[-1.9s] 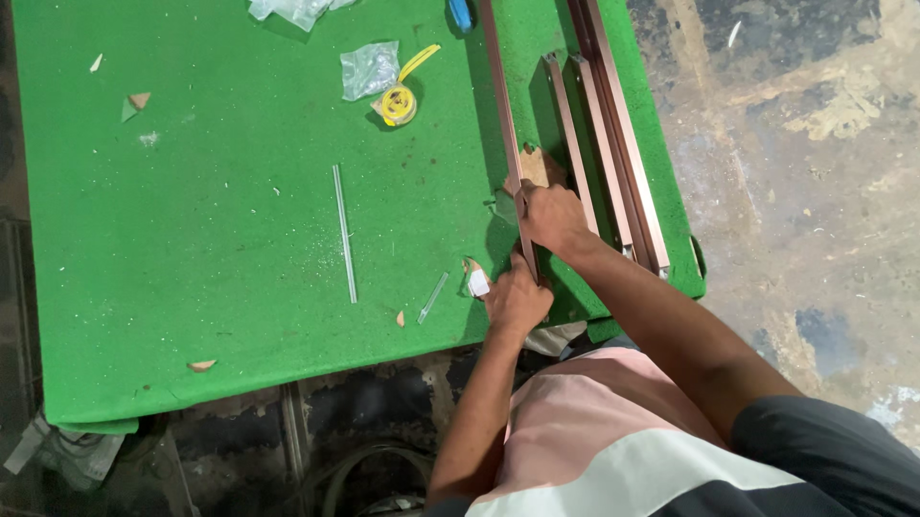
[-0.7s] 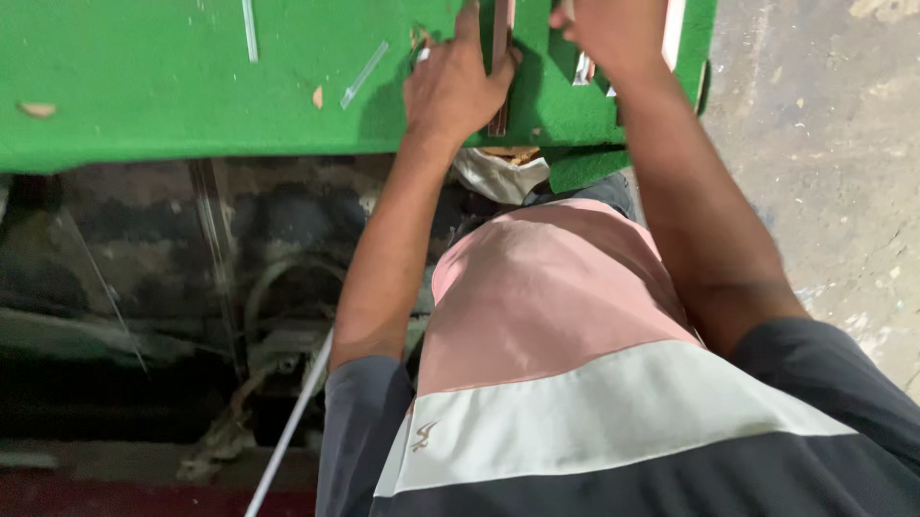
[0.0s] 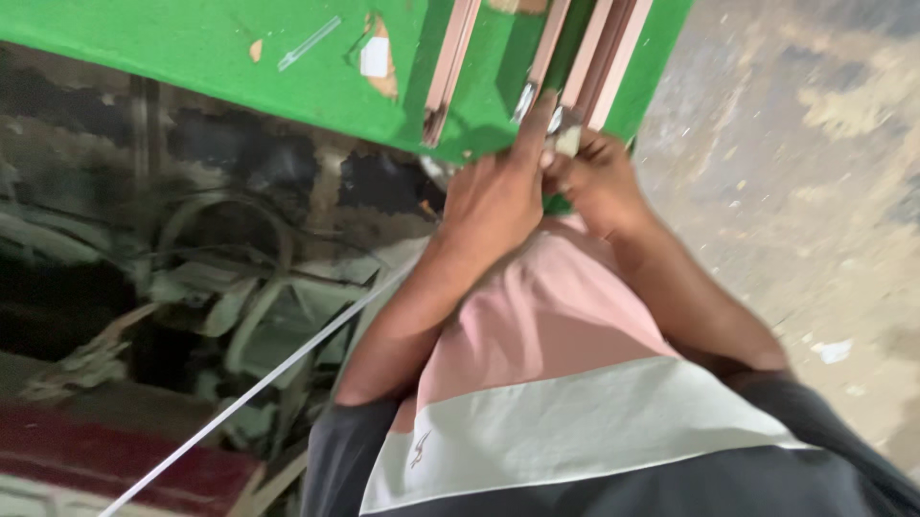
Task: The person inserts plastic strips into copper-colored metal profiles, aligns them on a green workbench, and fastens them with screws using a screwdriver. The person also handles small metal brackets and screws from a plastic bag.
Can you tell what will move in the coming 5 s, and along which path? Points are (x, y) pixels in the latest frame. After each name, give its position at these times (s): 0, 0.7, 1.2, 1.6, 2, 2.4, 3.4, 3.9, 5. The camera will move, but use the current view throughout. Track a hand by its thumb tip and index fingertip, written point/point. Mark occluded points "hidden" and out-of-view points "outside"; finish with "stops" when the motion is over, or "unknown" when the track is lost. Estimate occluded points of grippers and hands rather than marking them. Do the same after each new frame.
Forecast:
long translucent plastic strip: (259, 388) (312, 354) (316, 378) (317, 381) (316, 387) (317, 398) (297, 422) (297, 424) (305, 425)
small white-handled knife: (566, 136) (578, 84) (557, 101) (558, 99) (560, 96) (564, 100) (564, 106) (557, 112) (534, 135)
short copper-colored metal profile: (586, 50) (604, 1) (571, 47) (573, 41) (567, 45) (565, 41) (563, 47) (577, 30) (571, 18)
left hand: (529, 166)/(538, 87) (490, 197)/(470, 205) (479, 213)/(466, 225) (485, 219)/(470, 225) (486, 220)/(474, 229) (499, 217)/(487, 225) (522, 181)/(524, 198) (498, 210)/(495, 222) (501, 190)/(503, 206)
right hand: (549, 153)/(548, 149) (586, 93)/(573, 71) (563, 109)/(543, 89) (564, 108)/(544, 86) (564, 108)/(544, 85) (563, 103)/(545, 90) (579, 100)/(545, 92) (571, 110)/(534, 97) (546, 136)/(513, 112)

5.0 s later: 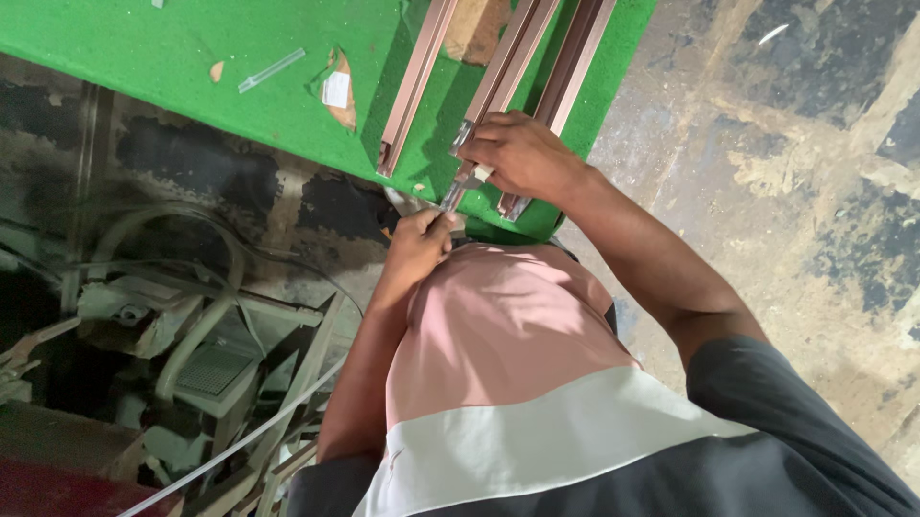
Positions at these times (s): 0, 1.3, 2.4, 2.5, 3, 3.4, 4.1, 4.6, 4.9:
long translucent plastic strip: (230, 451) (220, 442) (182, 455) (181, 452) (187, 452) (199, 443) (205, 433) (215, 432) (222, 379)
small white-handled knife: (479, 172) (464, 180) (499, 221) (502, 213) (513, 163) (470, 204) (455, 204) (451, 205) (446, 201)
short copper-colored metal profile: (515, 72) (506, 75) (466, 131) stops
left hand: (449, 221)/(450, 236) (454, 211)/(456, 223) (452, 212)/(451, 215) (452, 211)/(450, 216) (454, 213)/(455, 215) (454, 209)/(455, 211) (446, 218)/(453, 217) (455, 219)/(457, 221) (439, 222)/(447, 216)
right hand: (490, 174)/(459, 150) (462, 192)/(465, 153) (493, 221)/(498, 219) (496, 216)/(502, 215) (512, 171)/(514, 170) (476, 211)/(463, 198) (472, 210)/(454, 201) stops

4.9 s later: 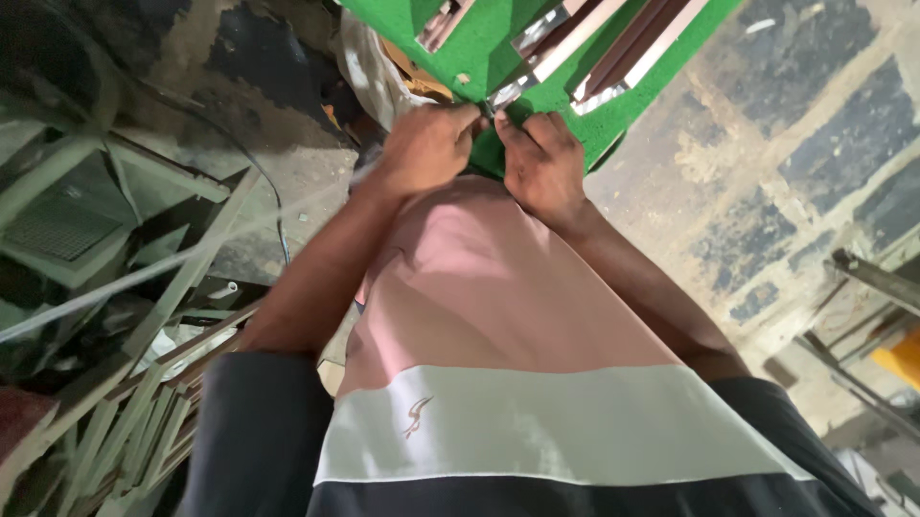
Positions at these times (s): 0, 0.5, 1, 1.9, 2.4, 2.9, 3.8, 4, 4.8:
long translucent plastic strip: (151, 271) (144, 283) (79, 280) (175, 189) (164, 187) (182, 243) (77, 301) (53, 316) (41, 314)
small white-handled knife: (494, 115) (539, 125) (567, 91) (556, 63) (566, 58) outside hidden hidden (502, 2)
short copper-colored metal profile: (581, 34) (581, 34) (605, 22) outside outside outside (591, 18) (577, 28) outside
short copper-colored metal profile: (565, 11) (565, 11) (565, 11) (565, 11) (565, 11) (565, 11) (565, 11) (565, 11) outside
left hand: (465, 135)/(476, 132) (435, 154)/(416, 147) (485, 108)/(550, 53) (498, 106)/(540, 60) (496, 104)/(538, 60) (469, 111)/(491, 37) (394, 136)/(386, 112) (393, 132)/(379, 111) (416, 123)/(396, 125)
right hand: (513, 140)/(498, 117) (543, 138)/(542, 113) (568, 112)/(575, 82) (542, 99)/(563, 64) (554, 98)/(576, 59) (571, 21)/outside unknown

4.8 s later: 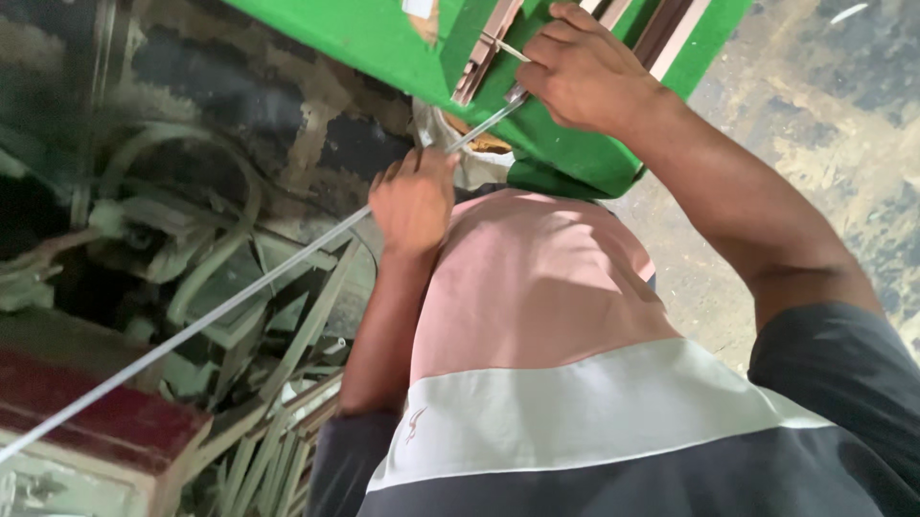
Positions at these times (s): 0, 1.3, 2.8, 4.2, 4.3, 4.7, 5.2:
long translucent plastic strip: (194, 327) (226, 358) (217, 365) (252, 336) stops
small white-handled knife: (510, 50) (518, 40) (514, 46) (510, 54) (514, 49) (538, 125) (527, 116)
short copper-colored metal profile: (586, 9) (580, 11) outside outside outside (549, 25) (549, 25)
left hand: (453, 159)/(437, 164) (469, 167)/(459, 179) (471, 155)/(455, 173) (486, 137)/(480, 145) (485, 137)/(483, 137) (486, 133)/(483, 138) (499, 125)/(487, 140)
right hand: (542, 88)/(540, 83) (537, 83)/(535, 76) (540, 88)/(523, 75) (528, 89)/(514, 76) (527, 89)/(515, 71) (548, 137)/(545, 103) (545, 128)/(537, 111)

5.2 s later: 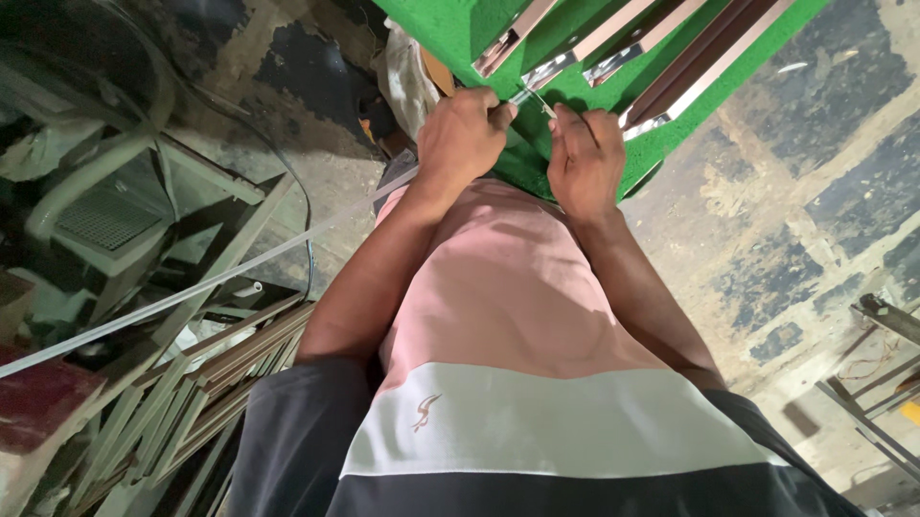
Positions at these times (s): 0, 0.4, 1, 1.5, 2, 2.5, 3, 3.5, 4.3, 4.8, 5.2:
long translucent plastic strip: (180, 296) (185, 287) (209, 289) (225, 267) (220, 244) (157, 284) outside outside hidden outside outside
small white-handled knife: (543, 106) (535, 94) (529, 114) (526, 119) (523, 115) (591, 130) (674, 128) (629, 65) outside (637, 27) (714, 18)
left hand: (511, 108)/(493, 120) (507, 107)/(496, 118) (507, 130)/(509, 132) (494, 140)/(505, 134) (487, 131)/(486, 129) (457, 178)/(456, 174) (590, 66)/(599, 22) (459, 137)/(462, 102) (54, 105)/(41, 159) outside unknown
right hand: (558, 124)/(556, 105) (549, 122)/(535, 99) (550, 142)/(534, 117) (549, 144)/(531, 120) (545, 142)/(528, 120) (592, 139)/(599, 127) (674, 103)/(680, 90) (606, 53)/(609, 76) outside outside (692, 60)/(695, 28)

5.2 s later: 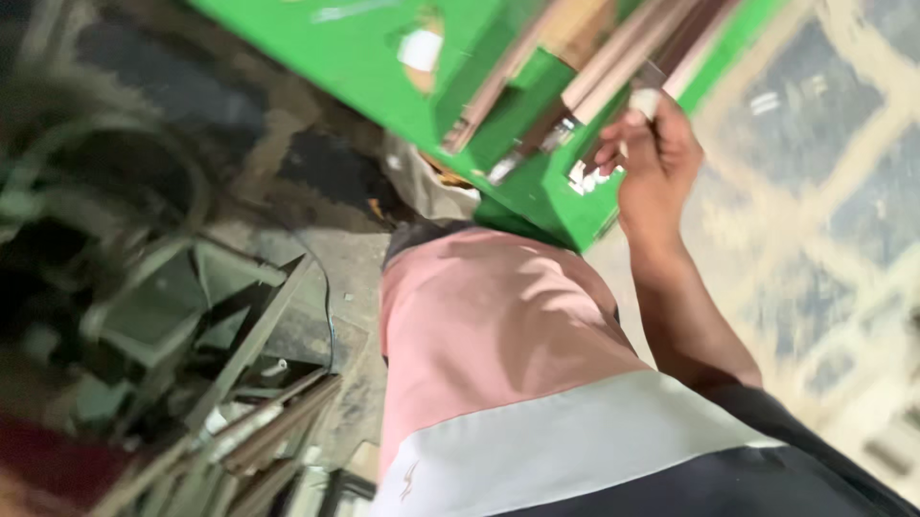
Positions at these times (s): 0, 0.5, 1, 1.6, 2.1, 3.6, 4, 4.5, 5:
small white-handled knife: (644, 98) (587, 162) (546, 175) (531, 174) (529, 169) (451, 126) outside stops
short copper-colored metal profile: (604, 60) (604, 60) (591, 99) (605, 83) (607, 78) stops
right hand: (639, 128)/(636, 105) (591, 182)/(595, 149) (548, 190)/(554, 157) (531, 191)/(551, 159) (523, 189)/(552, 155) (495, 221)/(493, 188) (527, 278)/(527, 268) (661, 390)/(650, 397) (649, 347)/(644, 348)

